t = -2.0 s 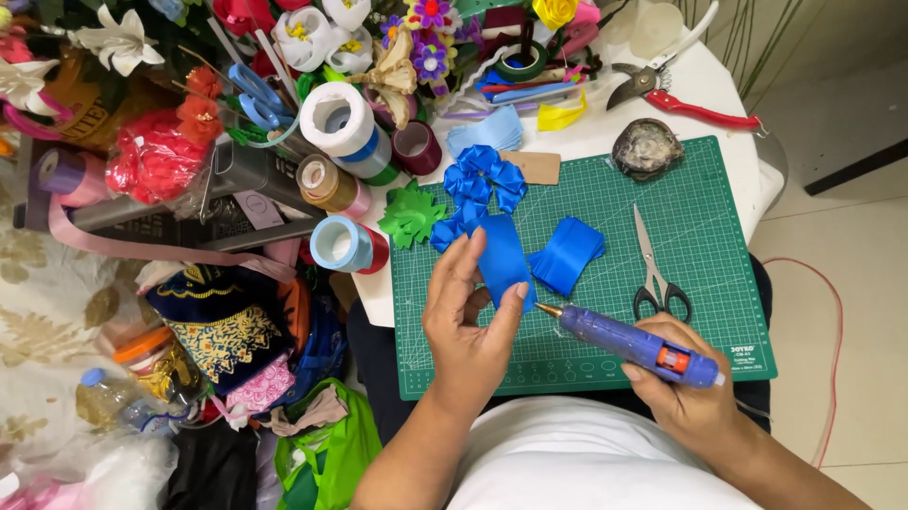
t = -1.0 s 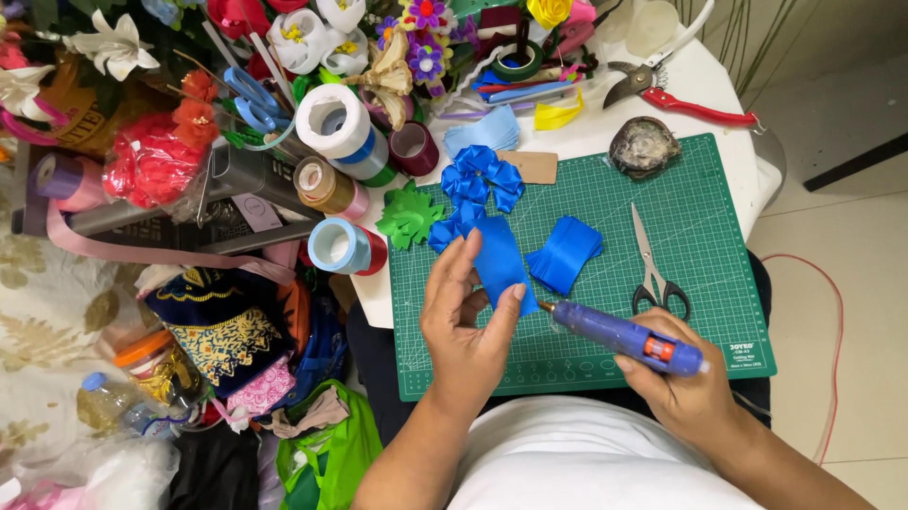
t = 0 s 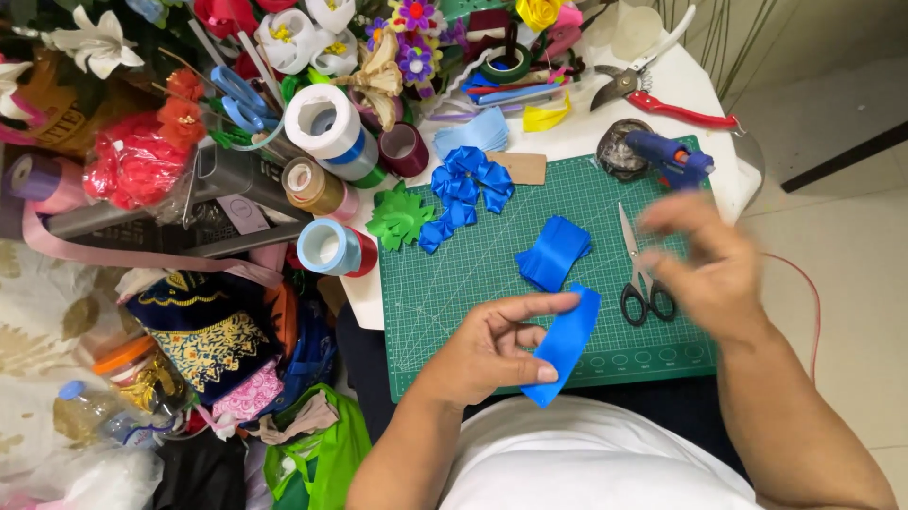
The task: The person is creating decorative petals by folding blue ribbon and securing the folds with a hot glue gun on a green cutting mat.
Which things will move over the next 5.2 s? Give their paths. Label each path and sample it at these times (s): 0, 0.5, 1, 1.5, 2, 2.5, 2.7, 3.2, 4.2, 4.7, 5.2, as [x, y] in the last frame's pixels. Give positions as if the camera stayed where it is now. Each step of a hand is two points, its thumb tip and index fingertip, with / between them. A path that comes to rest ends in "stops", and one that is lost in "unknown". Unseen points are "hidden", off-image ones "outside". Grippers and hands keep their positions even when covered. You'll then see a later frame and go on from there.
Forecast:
blue satin ribbon piece: [563, 344] [563, 345] [551, 279] [548, 278] [548, 282] [526, 274] [523, 273] [521, 275] [561, 303] [556, 311] [556, 314]
left hand: [553, 375]/[572, 300] [544, 349]/[586, 300] [555, 282]/[550, 301] [559, 284]/[572, 274] [572, 293]/[572, 271] [553, 285]/[543, 257] [550, 291]/[522, 246] [551, 294]/[515, 241] [549, 296]/[530, 247] [540, 302]/[526, 251] [543, 303]/[528, 249]
right hand: [638, 258]/[648, 223] [600, 321]/[608, 311] [590, 308]/[592, 309] [580, 290]/[588, 293] [579, 288]/[585, 294] [565, 301]/[571, 288] [558, 302]/[559, 304] [557, 302]/[557, 293] [591, 279]/[579, 265] [597, 297]/[575, 301] [597, 302]/[573, 300]

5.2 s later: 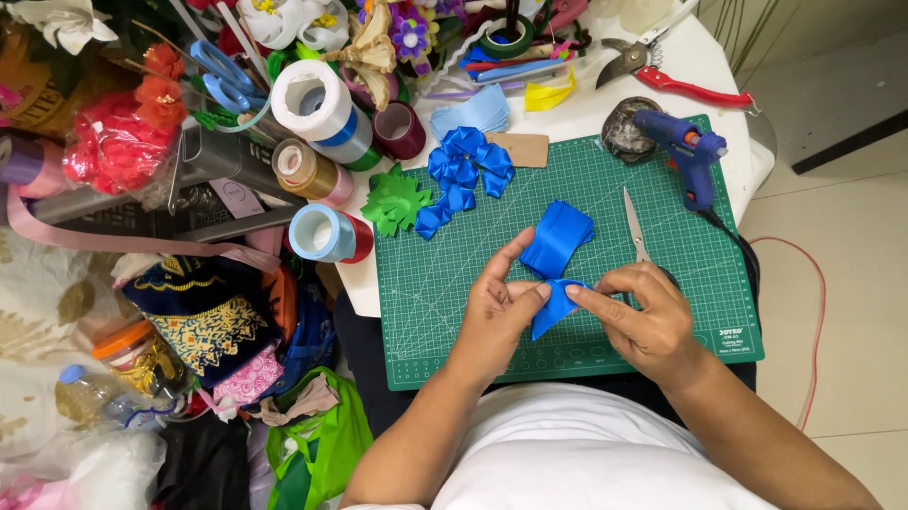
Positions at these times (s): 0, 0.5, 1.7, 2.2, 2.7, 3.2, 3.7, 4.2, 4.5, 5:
blue hot glue gun: [685, 144] [685, 144] [685, 144] [678, 142] [622, 289] [603, 303] [602, 303] [603, 302] [604, 301] [617, 298]
blue satin ribbon piece: [555, 305] [553, 301] [556, 277] [488, 238] [491, 241] [502, 245] stops
left hand: [541, 293]/[527, 236] [561, 304]/[527, 235] [546, 296]/[515, 235] [484, 261]/[474, 244] [491, 259]/[480, 247] [501, 267]/[491, 254] stops
right hand: [597, 293]/[572, 292] [591, 298]/[575, 284] [628, 289]/[624, 204] [661, 164]/[682, 150] [604, 308]/[610, 315] [600, 313]/[599, 307] [596, 314]/[597, 310] [596, 313]/[599, 311] [597, 313]/[600, 311] [609, 307]/[611, 306]

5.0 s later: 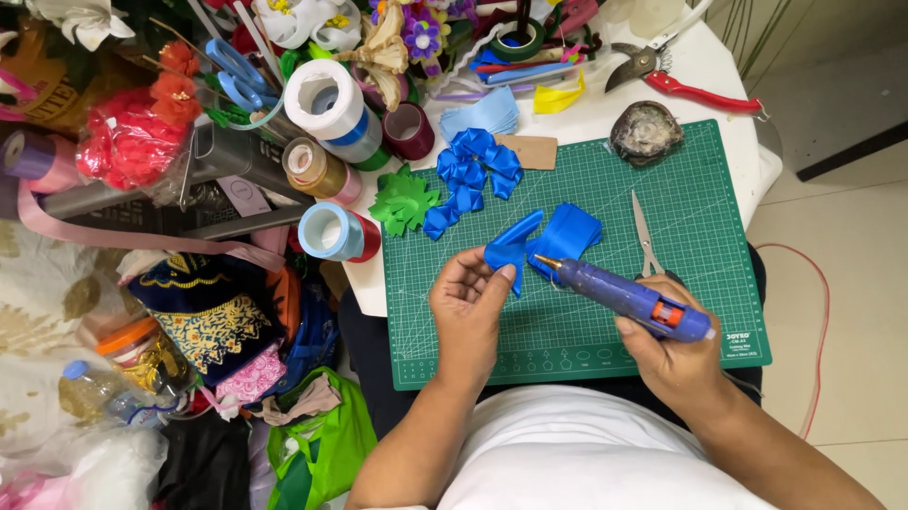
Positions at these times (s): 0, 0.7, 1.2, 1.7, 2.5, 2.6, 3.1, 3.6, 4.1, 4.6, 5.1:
blue hot glue gun: [629, 299] [632, 290] [631, 290] [666, 195] [691, 148] stops
blue satin ribbon piece: [511, 246] [523, 252] [523, 252] [516, 250] [527, 252] [534, 255] [540, 251] [544, 242] [540, 249] [524, 253] [534, 265]
left hand: [510, 267]/[498, 252] [526, 273]/[517, 256] [525, 273]/[516, 256] [515, 271]/[506, 255] [528, 270]/[516, 256] [536, 275]/[525, 260] [543, 272]/[532, 262] [545, 263]/[533, 254] [535, 274]/[524, 265] [521, 273]/[502, 245] [539, 291]/[520, 252]
right hand: [620, 308]/[622, 307] [621, 301]/[623, 298] [619, 301]/[621, 300] [656, 217]/[673, 212] [586, 281]/[596, 278] [562, 297]/[557, 298] [556, 287]/[554, 283] [551, 267]/[559, 264] [538, 276]/[548, 269] [552, 259]/[555, 211] [549, 251]/[557, 209]

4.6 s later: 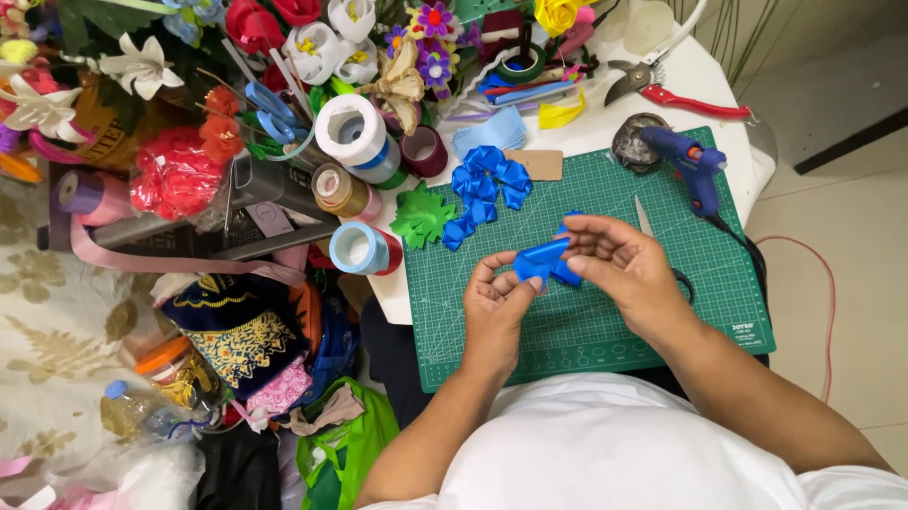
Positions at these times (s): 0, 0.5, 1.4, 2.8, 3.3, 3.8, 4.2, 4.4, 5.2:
blue satin ribbon piece: [541, 261] [550, 272] [556, 276] [552, 267] [547, 275] [520, 249] [501, 172] [507, 174] [517, 180]
left hand: [539, 279]/[519, 254] [555, 295]/[536, 260] [551, 263]/[526, 223] [559, 274]/[522, 223] [548, 288]/[508, 200] [526, 266]/[466, 206] [524, 284]/[493, 247] [509, 278]/[480, 246] [485, 287]/[473, 270]
right hand: [566, 265]/[567, 222] [564, 258]/[569, 220] [563, 253]/[569, 223] [597, 270]/[578, 234] [569, 279]/[565, 277] [539, 239]/[534, 238] [509, 177]/[510, 174] [516, 175]/[515, 169] [547, 163]/[542, 152]

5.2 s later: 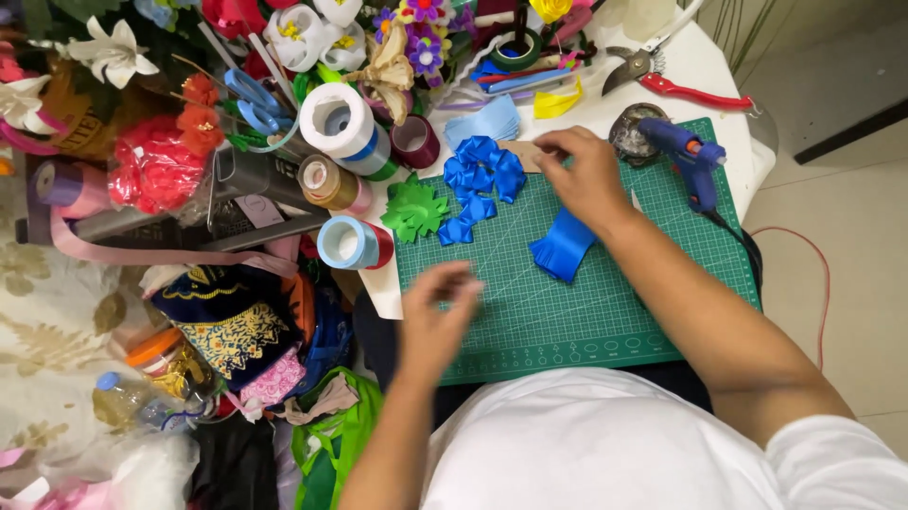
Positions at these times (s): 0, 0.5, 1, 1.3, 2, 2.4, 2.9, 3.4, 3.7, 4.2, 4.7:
blue hot glue gun: [685, 150] [685, 150] [685, 150] [685, 150] [685, 150] [685, 150] [684, 181] [658, 270] [660, 268] [661, 267] [666, 259]
blue satin ribbon piece: [508, 173] [549, 194] [527, 182] stops
blue satin ribbon piece: hidden [568, 239] [568, 239] [570, 241] [512, 259] [519, 263] [527, 261] [533, 258] stops
left hand: [473, 285]/[461, 268] [540, 226]/[560, 203] [529, 199]/[531, 173] [553, 219]/[549, 191] [513, 261]/[505, 254] [522, 268]/[509, 235] [532, 267]/[519, 228] [540, 267]/[527, 232] [544, 269]/[531, 235] [546, 274]/[535, 238] [540, 268]/[520, 230]
right hand: [539, 156]/[534, 144] [584, 200]/[577, 183] [582, 230]/[592, 208] [586, 212]/[587, 210] [725, 207]/[728, 207] [697, 196]/[738, 143] [678, 205]/[672, 195] [642, 289]/[649, 263] [644, 286]/[650, 266] [645, 286]/[651, 270] [650, 279]/[658, 259]

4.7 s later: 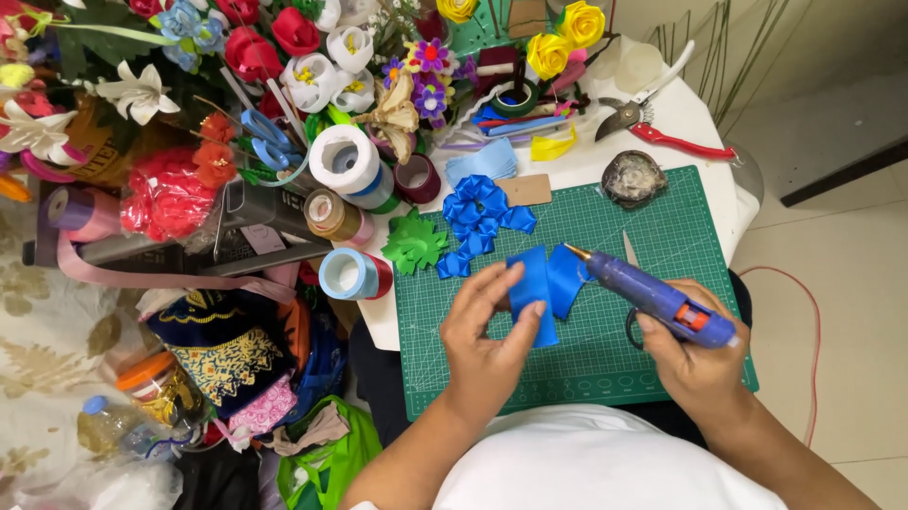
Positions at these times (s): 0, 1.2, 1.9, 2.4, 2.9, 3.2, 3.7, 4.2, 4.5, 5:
blue hot glue gun: [657, 299] [629, 325] [674, 200] stops
blue satin ribbon piece: [532, 295] [504, 249] [522, 262] [559, 322] [575, 336] [560, 266] [544, 276] [543, 277] [550, 281] [547, 285]
left hand: [536, 305]/[518, 268] [515, 276]/[479, 233] [526, 292]/[497, 235] [554, 351]/[559, 284] [546, 337]/[582, 301] [507, 281]/[564, 274] [541, 277]/[543, 299] [543, 284]/[552, 298] [545, 289]/[557, 283] [564, 309]/[549, 274]
right hand: [641, 317]/[649, 298] [620, 346]/[625, 328] [664, 217]/[680, 221] [689, 224]/[726, 187] [615, 318]/[620, 308] [593, 296]/[598, 294] [580, 288]/[585, 290] [574, 292]/[583, 293] [570, 298]/[575, 284] [570, 298]/[568, 294]

